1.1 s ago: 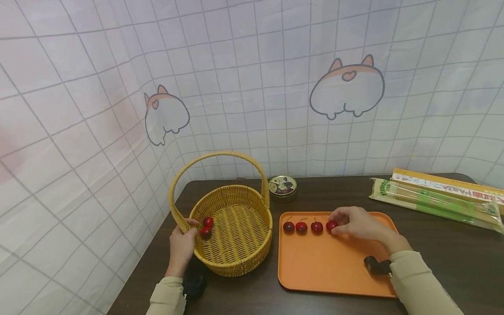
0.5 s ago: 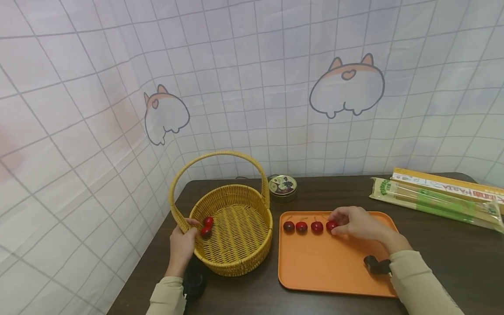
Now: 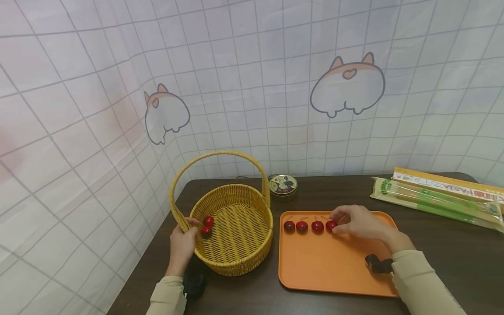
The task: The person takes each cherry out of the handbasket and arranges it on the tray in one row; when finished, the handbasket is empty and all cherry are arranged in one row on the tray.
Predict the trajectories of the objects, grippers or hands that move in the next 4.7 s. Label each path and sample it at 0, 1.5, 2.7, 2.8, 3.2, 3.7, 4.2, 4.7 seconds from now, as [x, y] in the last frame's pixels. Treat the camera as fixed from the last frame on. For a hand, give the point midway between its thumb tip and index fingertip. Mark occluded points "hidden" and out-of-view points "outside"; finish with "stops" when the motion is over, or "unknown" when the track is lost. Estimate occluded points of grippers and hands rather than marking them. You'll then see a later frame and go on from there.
red cherry: [206, 232] [206, 232] [206, 232] [206, 232] [207, 233] [208, 241] [210, 247] [216, 249]
right hand: [327, 222] [248, 223] [213, 230] [213, 230] [210, 234] [210, 240] [210, 246] [215, 247]

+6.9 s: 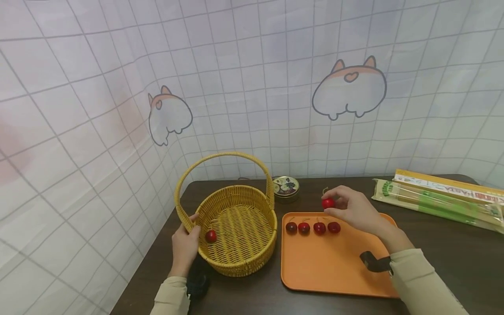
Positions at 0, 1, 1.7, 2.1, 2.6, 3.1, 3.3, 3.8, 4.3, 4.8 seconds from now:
red cherry: [328, 203] [351, 224] [347, 228] stops
right hand: [320, 205] [342, 223] [340, 227] [341, 227] [345, 222] [329, 210] [312, 214] [264, 221] [242, 228] [227, 231]

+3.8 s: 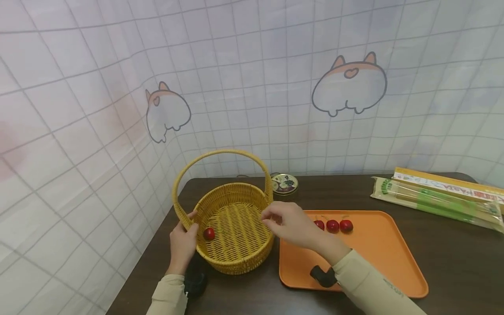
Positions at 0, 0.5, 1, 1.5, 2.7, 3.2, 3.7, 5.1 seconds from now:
red cherry: [209, 234] [209, 234] [209, 234] [209, 234] [213, 241] [220, 244] [231, 236] [288, 222]
right hand: [262, 219] [240, 226] [225, 229] [211, 230] [212, 246] [220, 247] [228, 236] [284, 221]

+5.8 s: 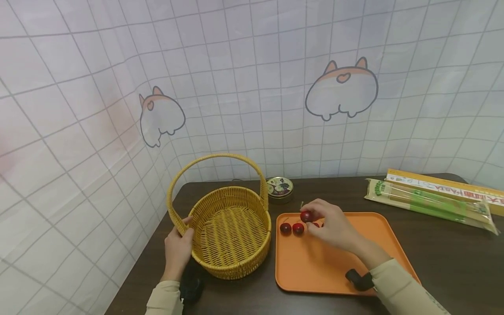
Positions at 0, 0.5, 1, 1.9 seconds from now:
red cherry: [306, 216] [331, 211] [346, 209] [357, 225]
right hand: [301, 216] [325, 212] [339, 209] [348, 223]

